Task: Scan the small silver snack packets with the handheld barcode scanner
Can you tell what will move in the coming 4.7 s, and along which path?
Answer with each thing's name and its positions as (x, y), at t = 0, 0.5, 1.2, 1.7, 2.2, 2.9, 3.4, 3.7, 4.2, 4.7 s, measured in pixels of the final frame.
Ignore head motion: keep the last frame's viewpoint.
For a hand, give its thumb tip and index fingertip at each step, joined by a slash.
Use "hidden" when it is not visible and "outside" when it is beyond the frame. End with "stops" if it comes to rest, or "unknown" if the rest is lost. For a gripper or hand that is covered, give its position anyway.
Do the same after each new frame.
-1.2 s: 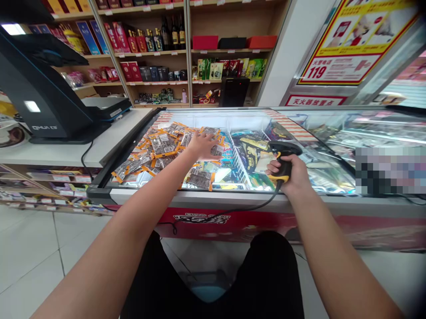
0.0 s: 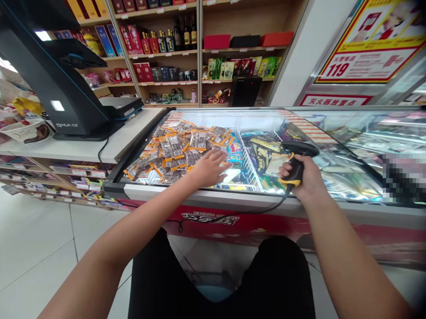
black and yellow barcode scanner: (297, 159) (296, 160) (297, 160) (297, 161) (298, 160) (282, 166) (308, 162) (370, 168) (366, 169) (353, 166)
silver and orange snack packet: hidden hidden (179, 172) (177, 172) (222, 137) (245, 136) (243, 139) (250, 149) (306, 154) (303, 151)
left hand: (226, 175)/(232, 165) (228, 157)/(220, 148) (221, 160)/(220, 149) (178, 173)/(165, 159) (221, 138)/(217, 131) (241, 145)/(238, 129) (246, 146)/(240, 129) (252, 154)/(247, 150) (310, 171)/(299, 155) (217, 159)/(218, 152)
right hand: (289, 156)/(294, 159) (291, 152)/(293, 159) (292, 154)/(291, 158) (292, 155)/(292, 160) (293, 149)/(292, 158) (276, 157)/(273, 167) (313, 153)/(294, 161) (375, 156)/(363, 159) (375, 168)/(366, 161) (356, 161)/(347, 161)

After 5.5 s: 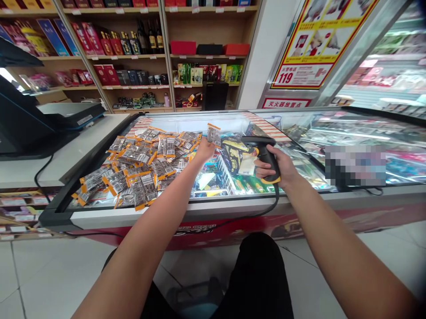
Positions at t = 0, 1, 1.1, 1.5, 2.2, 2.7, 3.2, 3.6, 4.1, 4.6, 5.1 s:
black and yellow barcode scanner: (265, 155) (282, 149) (283, 148) (281, 150) (279, 152) (279, 152) (276, 153) stops
silver and orange snack packet: (214, 136) (242, 148) (251, 149) (251, 149) (251, 149) (251, 149) (251, 149) (251, 149) (251, 149) hidden hidden
silver and orange snack packet: (190, 139) (190, 139) (190, 139) (190, 139) (201, 142) (212, 146) (210, 144) (233, 141) (233, 143) (249, 152) (247, 151)
silver and orange snack packet: hidden hidden hidden hidden hidden hidden hidden hidden hidden (198, 137) (206, 143)
left hand: (213, 142)/(212, 141) (241, 164)/(237, 152) (251, 167)/(246, 152) (209, 146)/(196, 136) (217, 152)/(212, 151) (209, 145)/(204, 143) (214, 148)/(201, 145) (226, 150)/(226, 146) (228, 151)/(225, 143) (250, 164)/(247, 148) (232, 153)/(223, 148)
right hand: (264, 146)/(257, 154) (287, 141)/(277, 147) (287, 142)/(278, 147) (287, 147)/(275, 148) (281, 146)/(273, 148) (280, 147)/(273, 149) (275, 147)/(269, 151) (272, 147)/(266, 155) (276, 146)/(266, 154) stops

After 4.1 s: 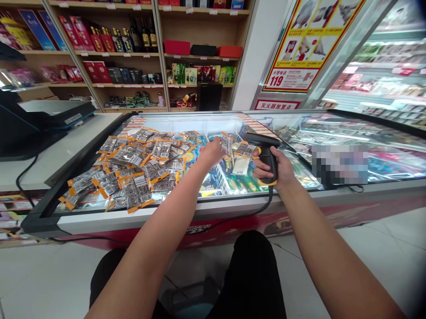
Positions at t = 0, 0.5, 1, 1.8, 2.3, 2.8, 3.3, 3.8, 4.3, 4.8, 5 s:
black and yellow barcode scanner: (265, 153) (269, 153) (266, 153) (264, 155) (265, 154) (264, 154) (263, 154) (264, 155) (249, 141) (241, 142) (242, 142)
silver and orange snack packet: (227, 144) (242, 153) (241, 152) (241, 152) (241, 152) hidden hidden hidden hidden hidden hidden
silver and orange snack packet: hidden (193, 138) (201, 144) (226, 140) (227, 143) (235, 156) (235, 156) (235, 156) (235, 156) hidden hidden
silver and orange snack packet: hidden hidden hidden (191, 137) (191, 137) (191, 137) (191, 137) (197, 138) (203, 139) (204, 133) (205, 133)
left hand: (223, 152)/(220, 144) (244, 164)/(240, 149) (226, 154)/(217, 148) (224, 150)/(220, 139) (228, 151)/(220, 141) (230, 146)/(222, 144) (203, 139)/(198, 136) (206, 143)/(200, 143) (202, 147)/(199, 141) (205, 143)/(202, 138) (205, 143)/(202, 138)
right hand: (268, 148)/(258, 155) (270, 146)/(260, 153) (269, 148)/(260, 153) (266, 148)/(256, 155) (268, 147)/(257, 155) (267, 148)/(257, 155) (265, 149)/(257, 155) (266, 149)/(256, 155) (247, 132)/(243, 138) (241, 136)/(237, 143) (242, 136)/(238, 143)

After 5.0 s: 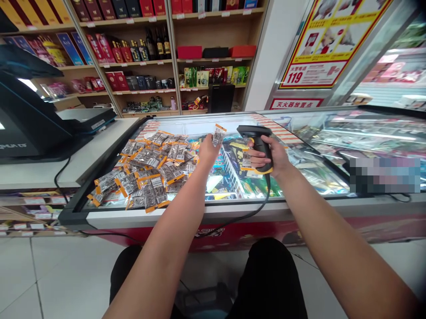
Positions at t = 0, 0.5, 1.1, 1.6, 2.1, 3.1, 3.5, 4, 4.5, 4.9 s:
black and yellow barcode scanner: (259, 144) (264, 141) (269, 140) (279, 134) (277, 134) (257, 148) (252, 153) (261, 145) stops
silver and orange snack packet: (218, 136) (227, 142) (239, 152) (256, 149) hidden hidden hidden hidden hidden hidden
silver and orange snack packet: hidden (178, 152) (178, 152) (178, 152) (175, 146) (210, 131) (210, 133) (226, 150) (241, 149) (242, 150)
left hand: (219, 145)/(215, 140) (234, 153)/(230, 149) (246, 158)/(239, 149) (260, 159)/(256, 142) (195, 148)/(192, 144) (208, 134)/(205, 121) (208, 137)/(208, 123) (232, 157)/(223, 142) (246, 157)/(239, 154) (200, 146)/(199, 141)
right hand: (259, 138)/(254, 145) (268, 137)/(258, 142) (270, 136)/(263, 138) (284, 133)/(274, 133) (279, 132)/(272, 135) (258, 142)/(252, 150) (249, 146)/(245, 156) (260, 138)/(254, 147) (261, 139)/(254, 147) (258, 139)/(253, 147)

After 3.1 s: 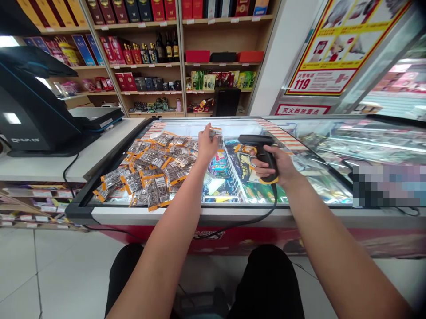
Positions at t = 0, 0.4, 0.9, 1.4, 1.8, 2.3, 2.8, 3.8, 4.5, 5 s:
silver and orange snack packet: (215, 135) (215, 136) (230, 154) (245, 154) (246, 155) hidden hidden hidden hidden hidden
silver and orange snack packet: hidden hidden (195, 146) (195, 146) (194, 144) (205, 144) (217, 142) (230, 150) (238, 152) (238, 152)
silver and orange snack packet: hidden hidden hidden hidden hidden hidden hidden (191, 160) (192, 159) (207, 142)
left hand: (213, 137)/(210, 124) (212, 140)/(213, 127) (236, 161)/(227, 146) (249, 162)/(243, 158) (204, 148)/(204, 144) (207, 150)/(209, 146) (214, 143)/(210, 137) (228, 153)/(228, 147) (206, 159)/(201, 152) (210, 152)/(205, 143)
right hand: (263, 148)/(256, 155) (254, 151)/(249, 161) (265, 144)/(258, 152) (266, 145)/(258, 152) (262, 144)/(257, 152) (263, 145)/(258, 152) (253, 152)/(253, 159) (257, 148)/(254, 155) (264, 147)/(257, 154) (261, 148)/(256, 154)

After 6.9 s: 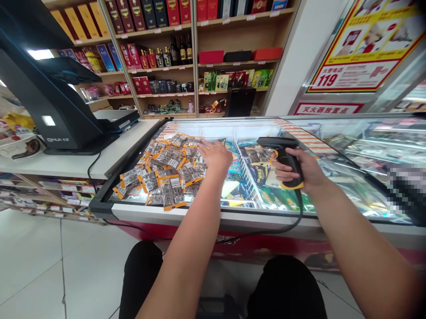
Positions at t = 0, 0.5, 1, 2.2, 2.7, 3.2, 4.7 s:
silver and orange snack packet: (203, 151) (234, 149) (236, 148) (253, 157) (252, 155) (252, 155) hidden
silver and orange snack packet: hidden (194, 143) (194, 143) (194, 143) (195, 143) hidden (230, 138)
left hand: (228, 153)/(217, 145) (239, 155)/(237, 148) (235, 154)/(234, 151) (249, 161)/(251, 156) (211, 154)/(205, 146) unknown
right hand: (281, 151)/(276, 156) (281, 151)/(275, 157) (274, 155)/(274, 162) (275, 154)/(274, 162) (274, 154)/(281, 166) (277, 153)/(279, 162) (280, 152)/(274, 162)

